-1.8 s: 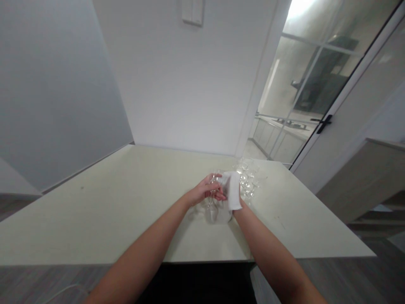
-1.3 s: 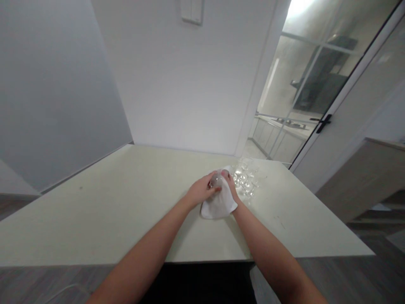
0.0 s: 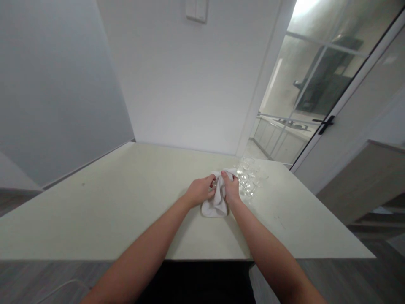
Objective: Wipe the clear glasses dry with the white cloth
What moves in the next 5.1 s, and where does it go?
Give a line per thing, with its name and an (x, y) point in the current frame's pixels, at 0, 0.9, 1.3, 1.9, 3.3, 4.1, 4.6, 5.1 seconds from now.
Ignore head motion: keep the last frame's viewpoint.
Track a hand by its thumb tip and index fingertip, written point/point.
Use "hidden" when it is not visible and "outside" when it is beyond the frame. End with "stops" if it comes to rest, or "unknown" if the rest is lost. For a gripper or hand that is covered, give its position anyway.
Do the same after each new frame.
left hand: (215, 189)/(215, 183) (218, 184)/(214, 185) (216, 188)/(214, 183) (218, 183)/(212, 188) (220, 184)/(216, 186) (216, 177)/(211, 190) (215, 183)/(203, 186) (214, 187)/(203, 187)
right hand: (223, 172)/(224, 172) (221, 173)/(222, 172) (221, 173)/(222, 172) (223, 172)/(223, 172) (221, 174)/(223, 172) (219, 175)/(219, 174) (230, 173)/(216, 172) (218, 177)/(212, 178)

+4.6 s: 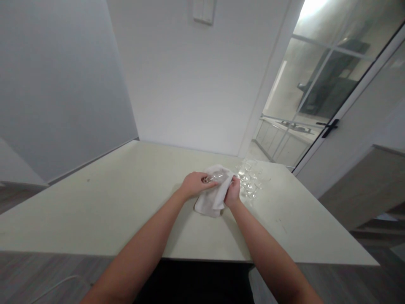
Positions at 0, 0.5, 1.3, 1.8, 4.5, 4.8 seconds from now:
white cloth: (214, 194) (215, 197) (218, 207) (217, 207) (215, 202) (212, 197)
clear stemmed glass: (216, 177) (213, 182) (217, 188) (216, 188) (215, 182) (215, 177)
left hand: (217, 184)/(205, 186) (215, 188)/(205, 187) (215, 196)/(207, 187) (216, 196)/(206, 187) (216, 187)/(206, 183) (213, 181)/(217, 176)
right hand: (232, 174)/(218, 172) (219, 177)/(214, 178) (214, 190)/(213, 189) (215, 189)/(213, 188) (221, 178)/(213, 182) (214, 186)/(216, 176)

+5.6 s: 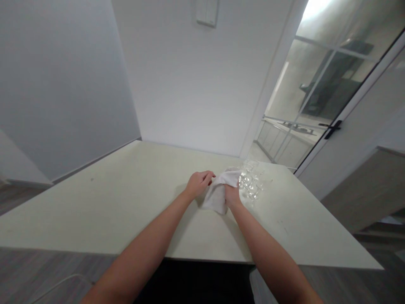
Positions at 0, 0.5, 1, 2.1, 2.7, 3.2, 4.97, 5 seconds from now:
white cloth: (217, 192) (215, 194) (214, 196) (213, 200) (213, 201) (213, 201) (221, 207) (220, 207)
left hand: (213, 175)/(217, 179) (219, 180)/(213, 176) (217, 176)/(212, 175) (217, 176)/(212, 166) (217, 176)/(212, 166) (216, 176)/(214, 167) (218, 181)/(220, 172) (218, 180)/(219, 171)

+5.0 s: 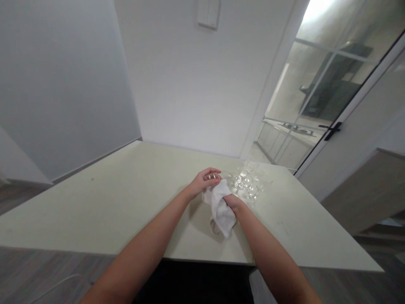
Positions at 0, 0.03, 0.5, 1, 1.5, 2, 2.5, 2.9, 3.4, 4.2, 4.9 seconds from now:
white cloth: (221, 208) (220, 208) (221, 209) (212, 196) (213, 195) (219, 193) (212, 196) (213, 196) (212, 196) (211, 196) (209, 195)
clear stemmed glass: (213, 179) (213, 179) (215, 183) (209, 178) (209, 174) (203, 173) (173, 166) (170, 166) (171, 167) (171, 166) (179, 166)
left hand: (219, 181)/(220, 173) (219, 181)/(219, 172) (217, 183)/(220, 181) (210, 168)/(209, 168) (215, 176)/(212, 166) (214, 172)/(207, 162) (182, 159)/(168, 154) (180, 158)/(164, 154) (179, 159)/(164, 154) (182, 158)/(161, 148) (175, 155)/(143, 145)
right hand: (212, 189)/(207, 191) (211, 190)/(207, 189) (212, 195)/(208, 197) (213, 191)/(212, 176) (217, 181)/(211, 182) (220, 181)/(219, 186) (212, 190)/(211, 190) (211, 191)/(210, 190) stops

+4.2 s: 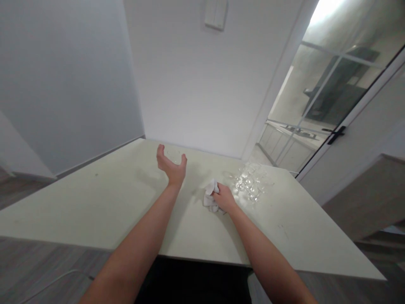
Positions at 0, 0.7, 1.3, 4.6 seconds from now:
white cloth: (212, 196) (210, 195) (210, 195) (213, 210)
clear stemmed glass: (173, 165) (181, 165) (187, 166) hidden
left hand: (184, 157)/(164, 146) (177, 153)/(147, 143) (191, 158)/(187, 155) (258, 181)/(262, 186)
right hand: (211, 192)/(209, 190) (209, 193)/(210, 191) (210, 193)/(210, 191) (204, 197)/(204, 193)

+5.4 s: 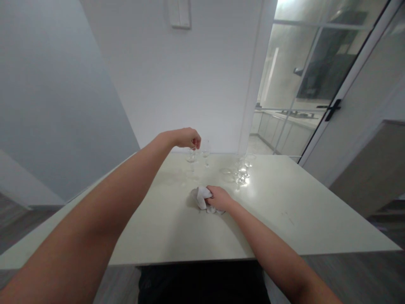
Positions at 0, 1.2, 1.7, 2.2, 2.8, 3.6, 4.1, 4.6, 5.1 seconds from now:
white cloth: (203, 198) (202, 199) (213, 210) (204, 202) (201, 199) (201, 199) (201, 199) (205, 198) (213, 203)
clear stemmed glass: (192, 157) (174, 171) hidden hidden hidden hidden hidden hidden hidden
clear stemmed glass: (206, 153) (181, 168) hidden hidden hidden hidden hidden hidden hidden
clear stemmed glass: (239, 175) (239, 175) (239, 175) (230, 174) (170, 182) (144, 193) (145, 186) stops
clear stemmed glass: (246, 171) (246, 171) (246, 171) (241, 174) (179, 173) (157, 186) stops
left hand: (193, 149)/(196, 149) (177, 161)/(183, 156) (243, 161)/(249, 157) (235, 163)/(237, 163) (170, 168)/(172, 168) (150, 177)/(148, 177) (153, 173)/(150, 168) (185, 161)/(179, 157) (216, 186)/(214, 191)

